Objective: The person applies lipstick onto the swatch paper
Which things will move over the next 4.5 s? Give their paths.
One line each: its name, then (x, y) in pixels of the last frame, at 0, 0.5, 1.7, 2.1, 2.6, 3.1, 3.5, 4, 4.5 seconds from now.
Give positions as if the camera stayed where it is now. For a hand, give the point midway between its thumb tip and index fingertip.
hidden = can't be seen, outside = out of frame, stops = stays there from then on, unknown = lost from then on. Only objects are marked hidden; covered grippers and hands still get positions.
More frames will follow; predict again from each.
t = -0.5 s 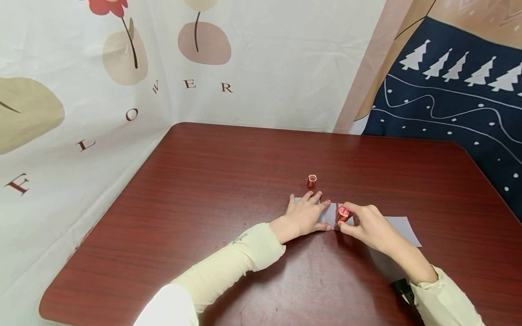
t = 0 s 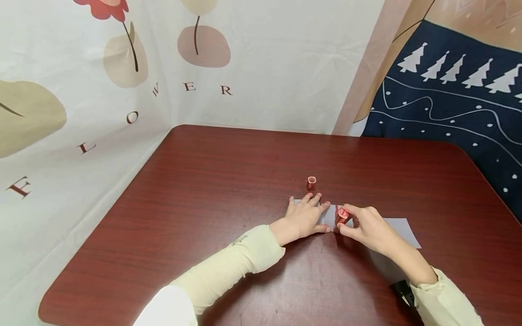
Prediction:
rose-gold lipstick tube: (342, 218) (342, 218) (344, 215) (370, 209) (403, 212) (450, 209) (430, 209) (371, 200) (363, 199)
square swatch paper: (401, 231) (401, 231) (401, 231) (401, 231) (401, 231) (404, 234) (371, 222) (361, 220) (358, 219)
right hand: (333, 225) (333, 225) (335, 219) (360, 211) (393, 212) (438, 210) (417, 211) (362, 201) (355, 202)

